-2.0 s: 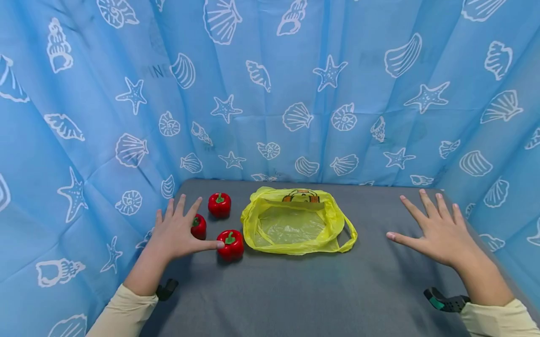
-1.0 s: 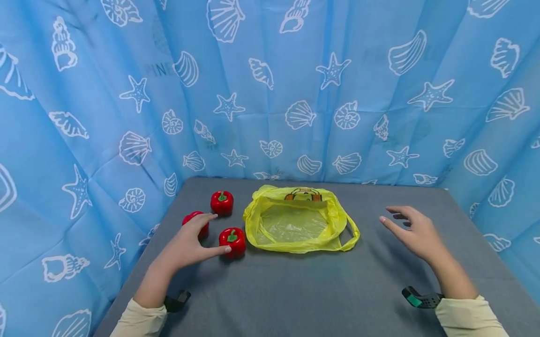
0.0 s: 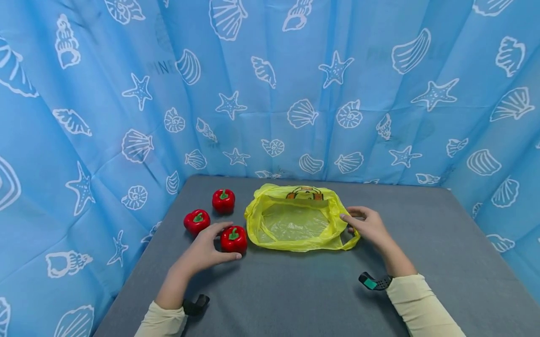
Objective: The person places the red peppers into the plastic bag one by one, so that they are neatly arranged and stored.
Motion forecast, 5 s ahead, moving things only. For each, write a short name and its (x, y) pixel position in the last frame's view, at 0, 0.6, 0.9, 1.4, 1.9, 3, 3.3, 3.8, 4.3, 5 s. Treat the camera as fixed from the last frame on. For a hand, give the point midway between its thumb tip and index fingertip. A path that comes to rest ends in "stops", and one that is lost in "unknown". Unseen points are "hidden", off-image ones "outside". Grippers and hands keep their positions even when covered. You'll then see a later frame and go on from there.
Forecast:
red bell pepper: (234, 241) (234, 240) (232, 239) (244, 230) (273, 225) (318, 222) (320, 224) stops
left hand: (242, 239) (241, 238) (240, 237) (252, 230) (282, 223) (327, 220) (329, 222) (331, 222) (311, 220) (230, 211)

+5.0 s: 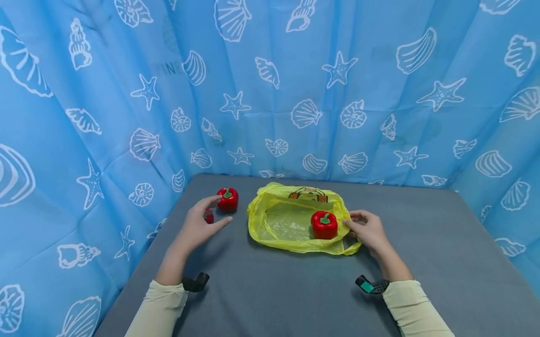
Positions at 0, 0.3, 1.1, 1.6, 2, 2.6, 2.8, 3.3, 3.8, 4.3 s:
red bell pepper: (207, 218) (207, 218) (201, 219) (201, 219) (201, 219) (213, 215) (223, 213) (255, 210) (286, 218) (297, 223)
left hand: (232, 209) (217, 210) (209, 213) (209, 215) (209, 215) (223, 212) (233, 210) (265, 209) (295, 217) (307, 222)

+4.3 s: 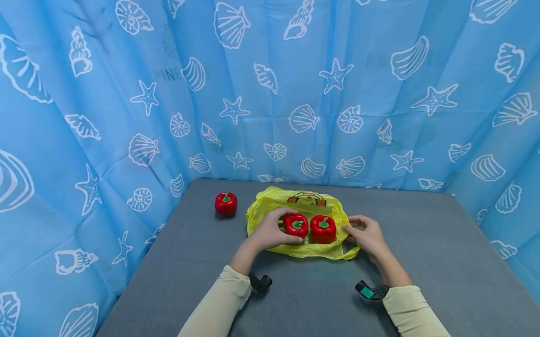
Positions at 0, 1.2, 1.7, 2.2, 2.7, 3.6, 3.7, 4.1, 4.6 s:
red bell pepper: (225, 204) (225, 204) (225, 204) (225, 204) (225, 204) (226, 203) (225, 202) (233, 198) (250, 205)
left hand: (306, 226) (307, 227) (285, 213) (255, 200) (237, 197) (234, 200) (234, 199) (243, 196) (261, 204)

